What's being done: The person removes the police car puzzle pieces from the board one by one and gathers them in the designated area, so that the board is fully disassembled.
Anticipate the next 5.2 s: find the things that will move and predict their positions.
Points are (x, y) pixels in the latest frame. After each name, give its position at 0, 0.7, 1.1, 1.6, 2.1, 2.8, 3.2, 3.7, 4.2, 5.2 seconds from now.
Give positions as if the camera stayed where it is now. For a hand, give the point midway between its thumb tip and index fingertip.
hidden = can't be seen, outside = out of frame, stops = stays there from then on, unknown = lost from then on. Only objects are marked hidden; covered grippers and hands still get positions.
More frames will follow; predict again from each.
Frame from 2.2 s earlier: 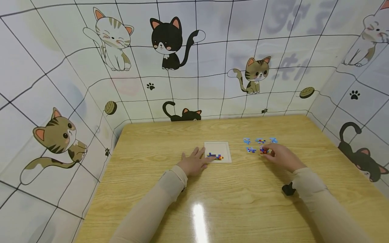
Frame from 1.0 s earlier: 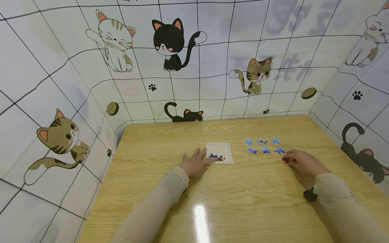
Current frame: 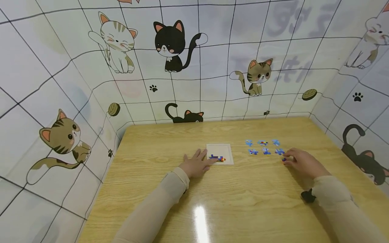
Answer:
blue, red and yellow edge puzzle piece: (221, 159) (221, 159) (222, 160) (221, 159) (219, 158) (221, 158) (225, 156) (234, 155) (251, 155) (271, 161)
right hand: (285, 160) (227, 160) (223, 161) (223, 162) (224, 161) (224, 159) (228, 157) (238, 156) (254, 156) (274, 164)

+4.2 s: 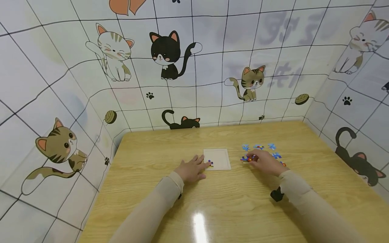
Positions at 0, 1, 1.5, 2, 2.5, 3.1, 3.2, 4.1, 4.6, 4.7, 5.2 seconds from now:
blue, red and yellow edge puzzle piece: (247, 159) (266, 165) stops
right hand: (250, 160) (270, 167) (271, 166) unknown

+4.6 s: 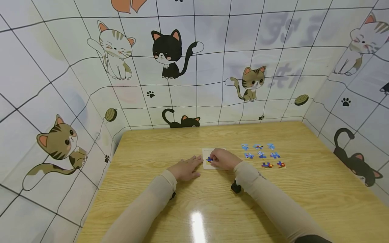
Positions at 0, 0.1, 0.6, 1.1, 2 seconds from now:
dark blue and yellow corner puzzle piece: (210, 160) (210, 160) (214, 159) (230, 157) (253, 165)
right hand: (213, 162) (213, 162) (217, 161) (234, 160) (257, 168)

